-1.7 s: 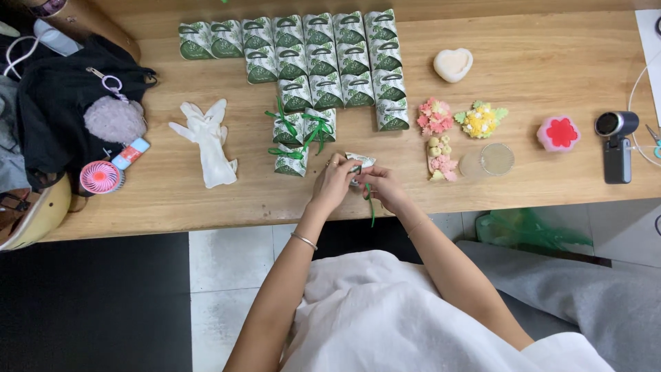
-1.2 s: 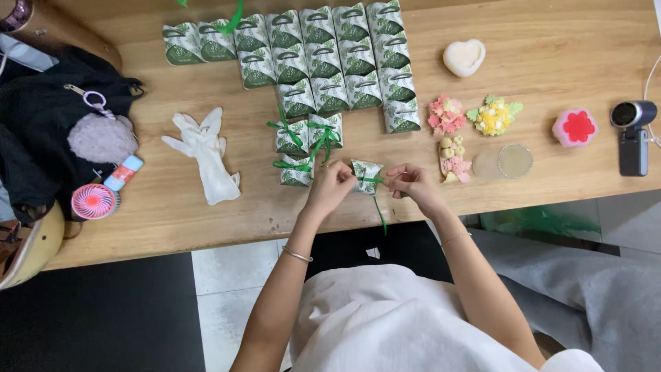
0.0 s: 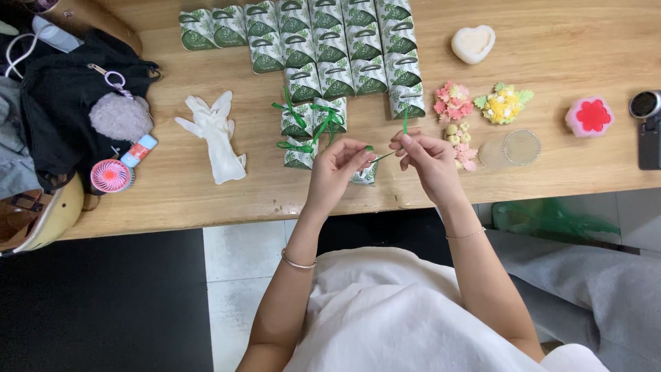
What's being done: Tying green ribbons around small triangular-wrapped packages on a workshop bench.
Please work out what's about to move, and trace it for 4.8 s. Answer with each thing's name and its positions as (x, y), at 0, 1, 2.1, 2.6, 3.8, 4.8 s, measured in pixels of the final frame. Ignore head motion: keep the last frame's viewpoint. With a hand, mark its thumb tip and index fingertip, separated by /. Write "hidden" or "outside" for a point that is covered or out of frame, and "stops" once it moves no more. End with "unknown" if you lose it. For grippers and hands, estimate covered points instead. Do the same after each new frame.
green satin ribbon: (383, 156) (366, 169) (361, 157) (362, 174) (370, 173) (375, 166)
left hand: (366, 153)/(367, 150) (369, 164)/(360, 148) (335, 158)/(324, 153) (276, 178)/(266, 179) (353, 179)/(350, 176) (371, 173)/(368, 173)
right hand: (405, 140)/(393, 144) (376, 167)/(372, 157) (402, 156)/(402, 159) (441, 168)/(448, 169) (386, 175)/(389, 172) (387, 169)/(381, 163)

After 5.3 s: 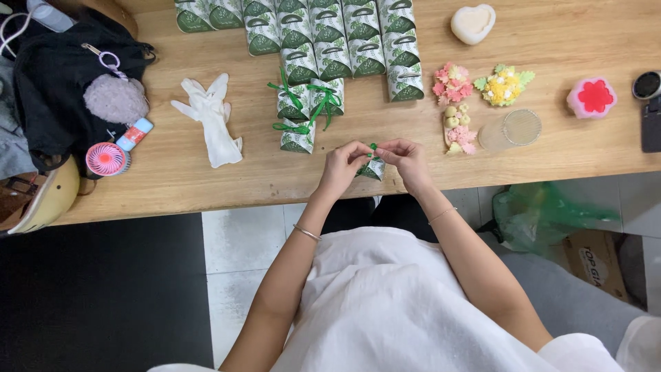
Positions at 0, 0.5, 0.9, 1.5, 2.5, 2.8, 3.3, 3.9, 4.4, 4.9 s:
green and white leaf-print package: (371, 167) (371, 167) (371, 167) (371, 167) (371, 164) (371, 162) (372, 158) (373, 160) (365, 150) (353, 82)
green satin ribbon: (373, 151) (372, 155) (374, 155) (374, 150) (375, 158) (373, 158) (375, 153) (379, 154) (370, 141) (352, 75)
left hand: (371, 157)/(369, 152) (374, 151)/(373, 147) (373, 153)/(367, 149) (371, 153)/(365, 148) (369, 158)/(372, 163) (371, 160)/(375, 164) (359, 152)/(355, 155) (360, 154)/(352, 153) (331, 165)/(332, 168) (329, 161)/(329, 164)
right hand: (379, 151)/(378, 147) (380, 152)/(379, 148) (378, 151)/(377, 148) (374, 160)/(376, 141) (377, 166)/(382, 162) (378, 166)/(379, 161) (401, 150)/(402, 154) (405, 149)/(409, 151) (377, 145)/(377, 140) (360, 79)/(359, 64)

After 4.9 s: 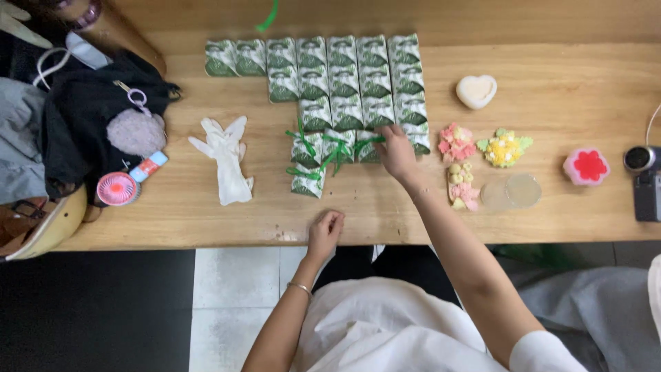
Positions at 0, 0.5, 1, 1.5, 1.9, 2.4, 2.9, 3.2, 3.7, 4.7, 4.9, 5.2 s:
green satin ribbon: (369, 141) (383, 127) stops
green and white leaf-print package: (416, 138) (416, 138) (416, 138) (416, 138) (416, 138) (416, 138) (416, 138) (416, 138) (416, 138) (438, 145) (434, 177) (407, 192)
green satin ribbon: hidden hidden hidden hidden hidden outside outside hidden (430, 136) (449, 219) (450, 215) (405, 202)
left hand: (342, 217)/(341, 219) (346, 210)/(344, 212) (297, 8)/outside outside outside outside outside outside outside (437, 141)/(444, 136) (427, 165)/(430, 162) (399, 185)/(399, 179)
right hand: (377, 144)/(376, 131) (347, 79)/(358, 39) outside outside outside outside unknown

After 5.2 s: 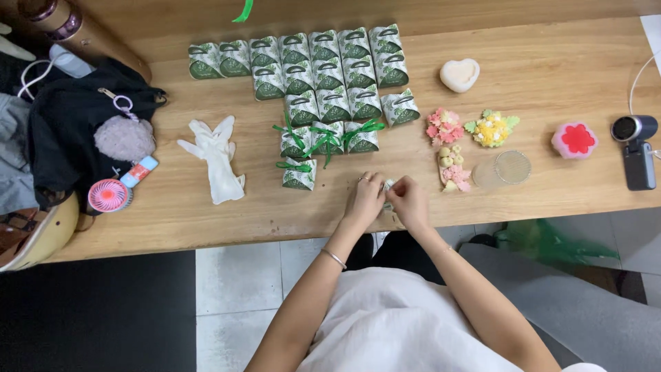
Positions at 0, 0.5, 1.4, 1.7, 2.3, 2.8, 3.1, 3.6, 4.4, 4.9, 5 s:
green and white leaf-print package: (388, 193) (368, 197) (375, 203) stops
green satin ribbon: (389, 203) (383, 217) (368, 188) (371, 188) (380, 183) (375, 183) (374, 186) (374, 182) (368, 188) stops
left hand: (381, 186)/(381, 180) (369, 193)/(369, 188) (349, 167)/(340, 161) (360, 169)/(341, 148) (385, 184)/(385, 178) (376, 183)/(368, 170) (378, 188)/(372, 173) (368, 180)/(362, 169) (310, 180)/(302, 172) (311, 178)/(302, 169) (329, 176)/(317, 163)
right hand: (393, 189)/(398, 190) (377, 198)/(375, 196) (404, 187)/(393, 180) (400, 185)/(395, 179) (389, 184)/(385, 180) (380, 191)/(380, 181) (384, 186)/(386, 183) (382, 187)/(386, 185) (427, 197)/(433, 199) (417, 189)/(428, 181) (401, 189)/(413, 172)

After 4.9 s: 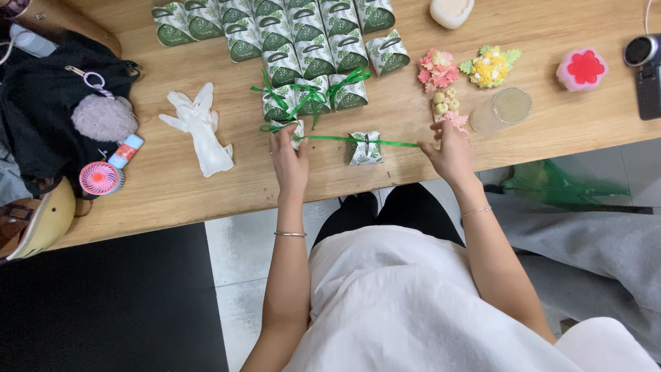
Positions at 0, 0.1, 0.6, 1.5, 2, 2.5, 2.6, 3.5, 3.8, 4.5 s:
left hand: (305, 138)/(296, 129) (324, 134)/(310, 121) (363, 150)/(357, 151) (368, 151)/(368, 146) (370, 153)/(369, 146) (367, 152)/(366, 150) (367, 150)/(364, 150) (365, 154)/(364, 154) (362, 151)/(363, 153) (352, 146)/(353, 142)
right hand: (420, 142)/(432, 132) (403, 143)/(415, 123) (378, 150)/(384, 148) (382, 143)/(381, 141) (377, 148)/(373, 142) (372, 152)/(375, 142) (371, 154)/(375, 141) (380, 146)/(381, 136) (379, 153)/(380, 152) (385, 153)/(386, 155)

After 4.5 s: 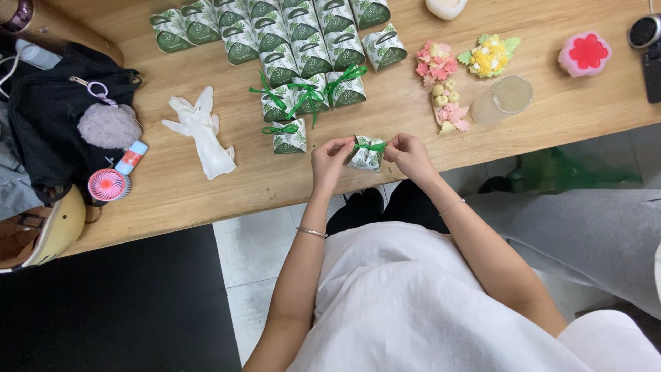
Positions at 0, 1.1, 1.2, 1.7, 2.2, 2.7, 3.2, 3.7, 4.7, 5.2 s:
green and white leaf-print package: (367, 154) (373, 147) (384, 131) (376, 83) (377, 67) stops
green satin ribbon: (369, 147) (374, 137) (387, 125) (375, 78) (372, 56) stops
green satin ribbon: hidden hidden hidden hidden hidden hidden outside hidden (420, 47) (432, 96)
left hand: (353, 144)/(353, 140) (348, 160)/(348, 163) (350, 161)/(347, 164) (354, 163)/(350, 165) (352, 153)/(353, 153) outside outside outside (353, 44)/(369, 61) (400, 97)/(393, 93)
right hand: (386, 150)/(388, 152) (384, 143)/(389, 134) (401, 129)/(400, 119) (388, 81)/(384, 69) (365, 36)/(364, 9) outside outside unknown

